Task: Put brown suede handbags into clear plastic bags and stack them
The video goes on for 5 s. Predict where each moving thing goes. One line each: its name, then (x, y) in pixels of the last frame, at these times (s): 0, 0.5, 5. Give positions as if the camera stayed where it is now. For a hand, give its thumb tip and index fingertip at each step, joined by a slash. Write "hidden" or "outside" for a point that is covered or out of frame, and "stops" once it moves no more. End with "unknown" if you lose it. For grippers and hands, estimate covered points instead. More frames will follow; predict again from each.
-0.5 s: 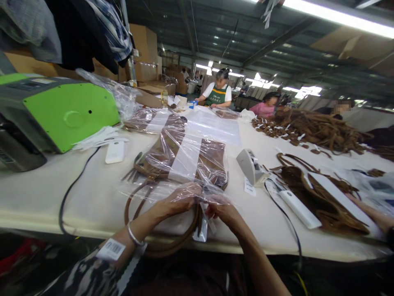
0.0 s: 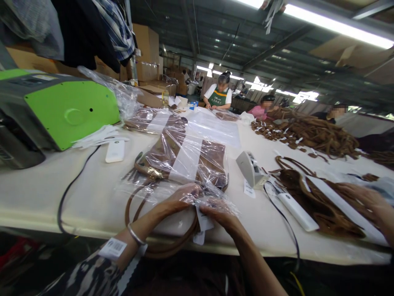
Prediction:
left hand: (195, 195)/(197, 199) (198, 191)/(204, 174) (135, 190)/(119, 181)
right hand: (201, 207)/(203, 208) (208, 184)/(209, 177) (159, 190)/(157, 171)

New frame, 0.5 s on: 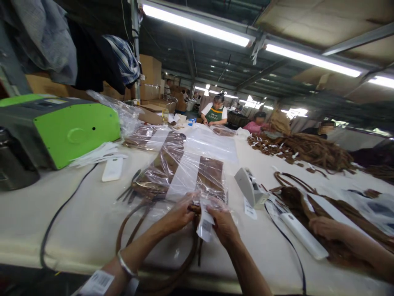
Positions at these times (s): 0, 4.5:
left hand: (196, 212)/(202, 193) (131, 212)/(115, 202)
right hand: (206, 204)/(208, 196) (156, 211)/(155, 190)

